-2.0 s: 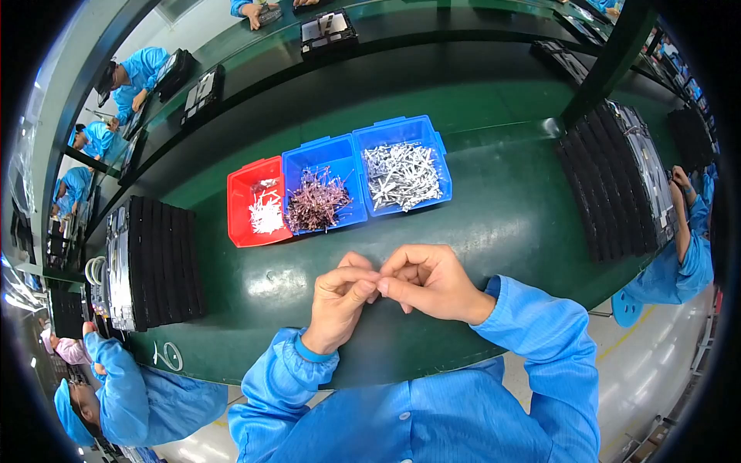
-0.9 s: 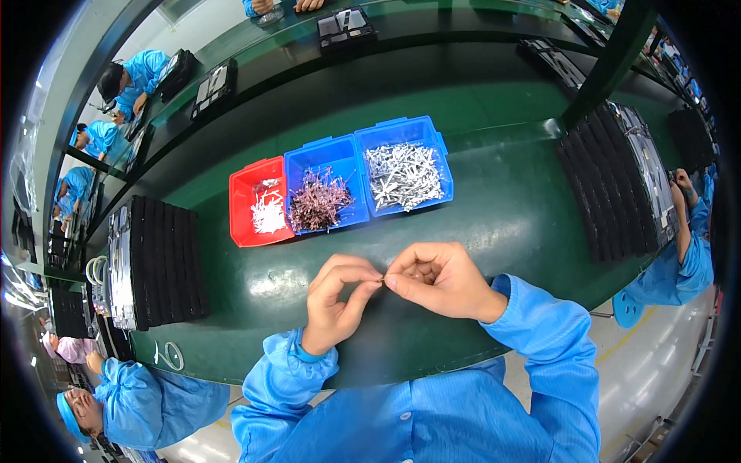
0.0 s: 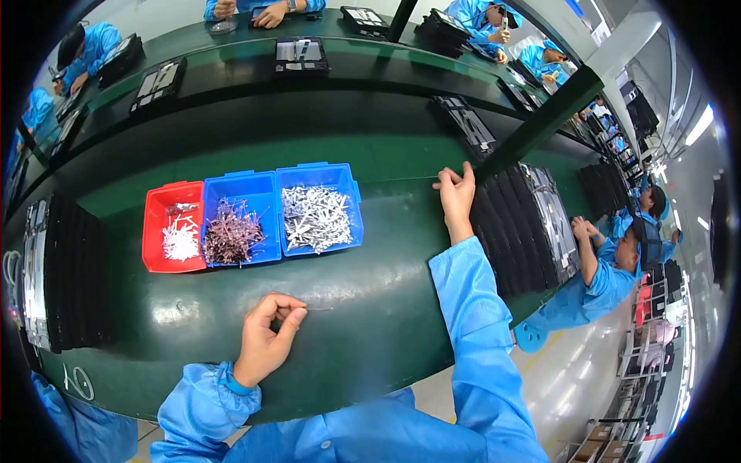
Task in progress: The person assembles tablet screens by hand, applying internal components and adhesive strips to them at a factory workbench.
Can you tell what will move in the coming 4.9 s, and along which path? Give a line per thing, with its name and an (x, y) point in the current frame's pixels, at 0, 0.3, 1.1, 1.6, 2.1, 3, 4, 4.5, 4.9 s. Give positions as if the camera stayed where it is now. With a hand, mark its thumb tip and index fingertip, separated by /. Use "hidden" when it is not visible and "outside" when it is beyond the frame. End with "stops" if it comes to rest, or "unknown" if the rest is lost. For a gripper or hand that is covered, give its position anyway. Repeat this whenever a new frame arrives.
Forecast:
thin flex cable: (317, 308) (318, 310) (321, 309) (350, 326) (386, 318) (290, 360) (289, 339) (281, 339) (281, 339)
tablet screen assembly: (467, 125) (461, 118) (450, 134) (415, 285) (411, 328) (331, 365) stops
left hand: (302, 312)/(299, 309) (302, 313)/(300, 311) (306, 311)/(305, 308) (331, 322)/(332, 317) (378, 324)/(376, 316) (279, 364)/(278, 359) (269, 348)/(261, 326) (272, 340)/(269, 338) (272, 341)/(269, 339)
right hand: (440, 172)/(456, 164) (447, 144)/(480, 155) (431, 162)/(417, 155) (420, 381)/(404, 363) (453, 287)/(461, 258) (344, 301)/(346, 272) (302, 347)/(298, 340) stops

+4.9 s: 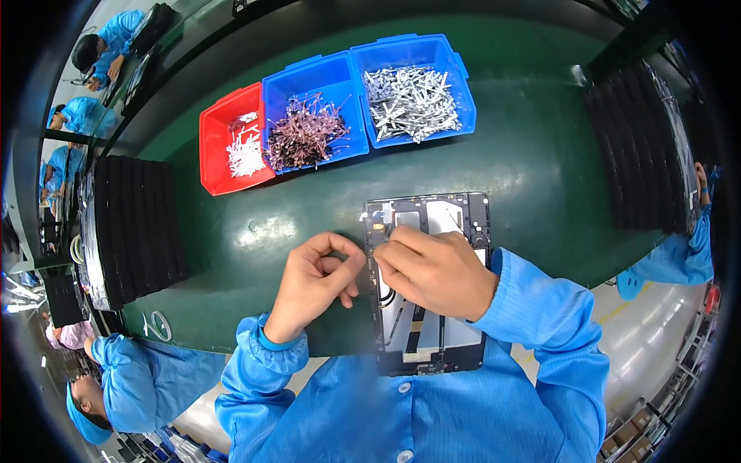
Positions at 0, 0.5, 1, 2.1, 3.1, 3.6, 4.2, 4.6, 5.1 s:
small white adhesive button strip: hidden hidden hidden hidden (392, 89) (375, 222) (365, 228) (367, 248) (386, 255)
left hand: (360, 259)/(357, 255) (361, 257)/(356, 256) (362, 258)/(356, 257) (367, 256)/(359, 252) (367, 237)/(367, 233) (373, 245)/(377, 247) (354, 230)/(361, 224) (360, 236)/(363, 239) (240, 185)/(242, 177)
right hand: (389, 266)/(388, 258) (387, 264)/(387, 258) (388, 264)/(387, 257) (399, 260)/(407, 259) (397, 96)/(398, 94) (381, 217)/(372, 217) (378, 240)/(381, 234) (381, 251)/(376, 246) (400, 259)/(398, 250)

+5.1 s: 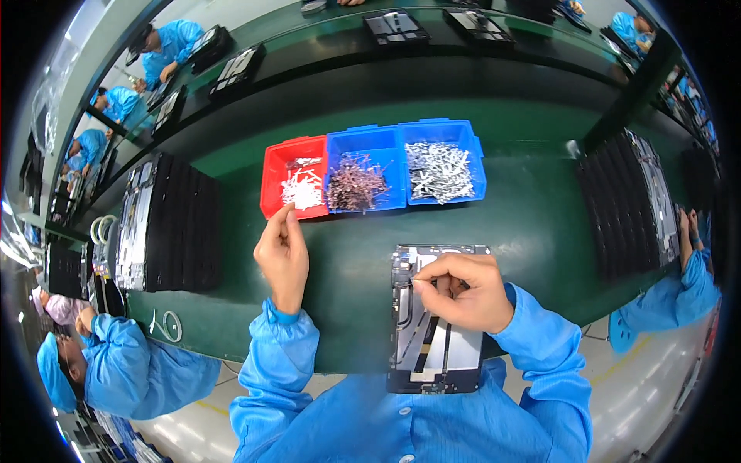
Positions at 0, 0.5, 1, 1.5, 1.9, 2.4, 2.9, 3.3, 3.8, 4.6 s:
tablet screen assembly: (439, 322) (437, 316) (392, 301) (374, 287) (367, 286) (366, 283) (370, 284) (372, 283) (375, 282) (381, 282)
small white adhesive button strip: (411, 282) (444, 316) (482, 302) (419, 363) (405, 357) (404, 357) (408, 356) (408, 357) (412, 358) (418, 352)
left hand: (294, 216)/(295, 210) (394, 335)/(380, 297) (398, 333)/(396, 314) (393, 320)/(386, 319) (396, 321)/(388, 316) (396, 320)/(386, 317) (397, 321)/(386, 310) (398, 320)/(388, 306) (395, 318)/(384, 288) (405, 317)/(384, 278)
right hand: (421, 286)/(420, 279) (447, 321)/(453, 319) (483, 302)/(491, 295) (418, 363)/(425, 357) (408, 356)/(418, 352) (408, 356)/(415, 352) (409, 355)/(422, 353) (413, 356)/(422, 355) (414, 349)/(417, 331) (425, 356)/(419, 294)

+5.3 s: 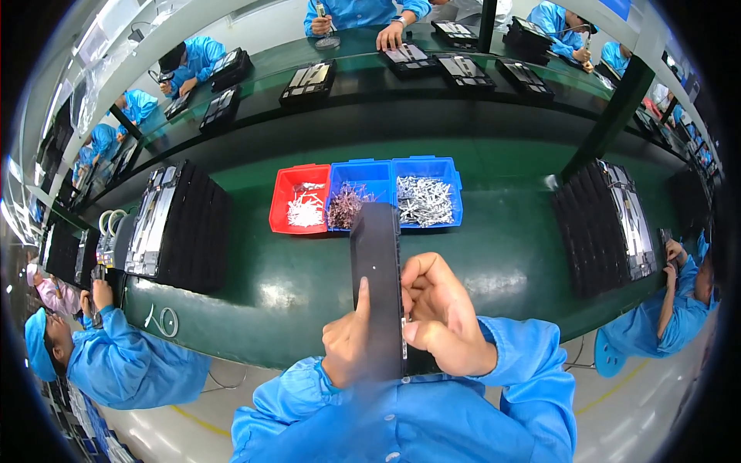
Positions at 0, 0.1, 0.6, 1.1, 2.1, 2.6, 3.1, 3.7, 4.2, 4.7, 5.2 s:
tablet screen assembly: (377, 292) (375, 288) (377, 290) (374, 289) (514, 247) (636, 212) (634, 214) (634, 214) (634, 214) (634, 214) (624, 241)
stack of black tablet screens: (604, 229) (604, 229) (604, 229) (604, 229) (604, 229) (604, 229) (604, 229) (599, 225) (588, 234) (583, 246) (560, 255)
left hand: (387, 322)/(372, 293) (385, 317)/(365, 278) (385, 318)/(367, 281) (381, 318)/(366, 281) (410, 323)/(416, 277) (397, 300)/(398, 287) (397, 305)/(400, 290) (403, 304)/(404, 291) (406, 293)/(408, 287) (233, 238)/(222, 221) (213, 241)/(204, 223)
right hand: (401, 338)/(395, 284) (400, 349)/(396, 286) (399, 330)/(392, 277) (398, 356)/(397, 289) (572, 285)/(577, 251) (665, 235)/(660, 225) (669, 229)/(664, 234) (571, 219)/(559, 206) (411, 220)/(395, 213) (397, 245)/(380, 235) (365, 267)/(349, 258)

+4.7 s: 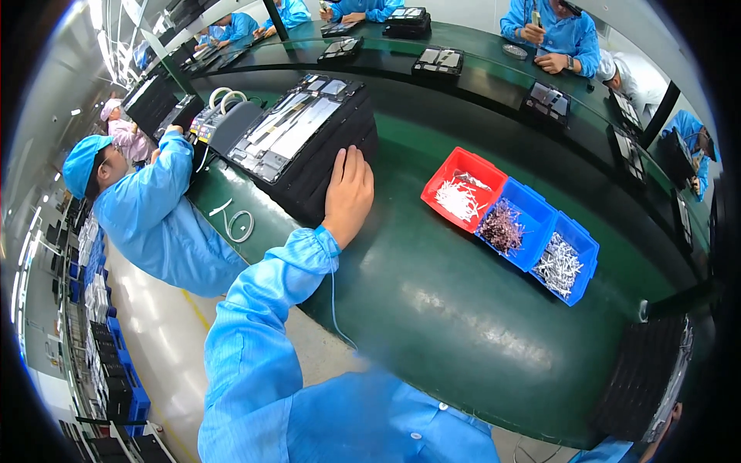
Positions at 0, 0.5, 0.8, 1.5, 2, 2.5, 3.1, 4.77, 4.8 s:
tablet screen assembly: (671, 380) (654, 394) (643, 403) (613, 421) (556, 412) (399, 320) (312, 148) (320, 113) (320, 113)
stack of black tablet screens: (307, 145) (289, 135) (278, 124) (291, 95) stops
stack of black tablet screens: (643, 380) (634, 378) (634, 386) (589, 409) (542, 397) (387, 327) (315, 172) (321, 139) (321, 139)
left hand: (365, 183)/(362, 160) (337, 172)/(337, 150) (323, 147)/(320, 131) (442, 369)/(457, 362) (434, 437)/(471, 393) (319, 316)/(318, 297) (275, 247)/(272, 233) (409, 177)/(415, 177) (409, 179)/(414, 178)
right hand: (507, 281)/(498, 263) (470, 283)/(459, 266) (492, 320)/(487, 300) (535, 432)/(546, 413) (513, 423)/(524, 402) (432, 394)/(441, 342) (348, 254)/(366, 204) (560, 292)/(567, 282) (561, 292)/(569, 282)

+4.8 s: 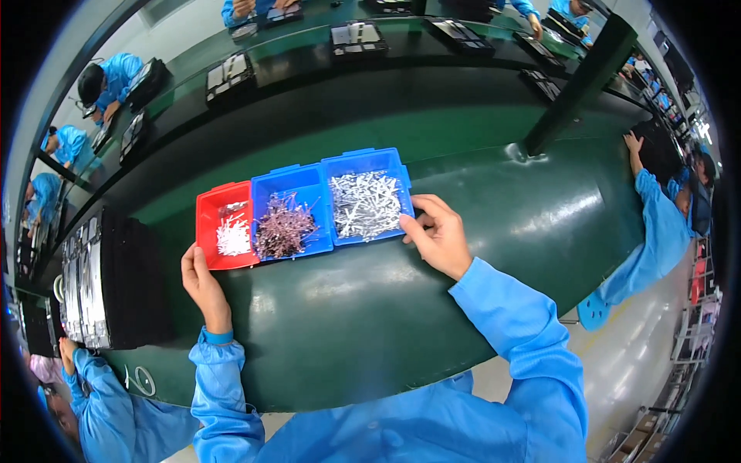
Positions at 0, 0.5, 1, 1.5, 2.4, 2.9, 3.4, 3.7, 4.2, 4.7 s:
thin flex cable: hidden hidden hidden hidden (317, 281) (349, 296) (352, 294) (355, 302) stops
left hand: (194, 250)/(201, 242) (198, 251)/(197, 244) (264, 260)/(254, 250) (256, 254)/(251, 249) (297, 285)/(296, 280) (342, 300)/(342, 294) (333, 297)/(333, 292) (346, 305)/(347, 298) (349, 310)/(350, 302) (349, 311)/(350, 301)
right hand: (404, 220)/(406, 204) (405, 212)/(407, 197) (405, 210)/(406, 197) (407, 208)/(404, 201) (374, 288)/(377, 265) (358, 304)/(359, 295) (367, 306)/(364, 287) (361, 309)/(361, 298) (364, 309)/(364, 305) (360, 311)/(362, 305)

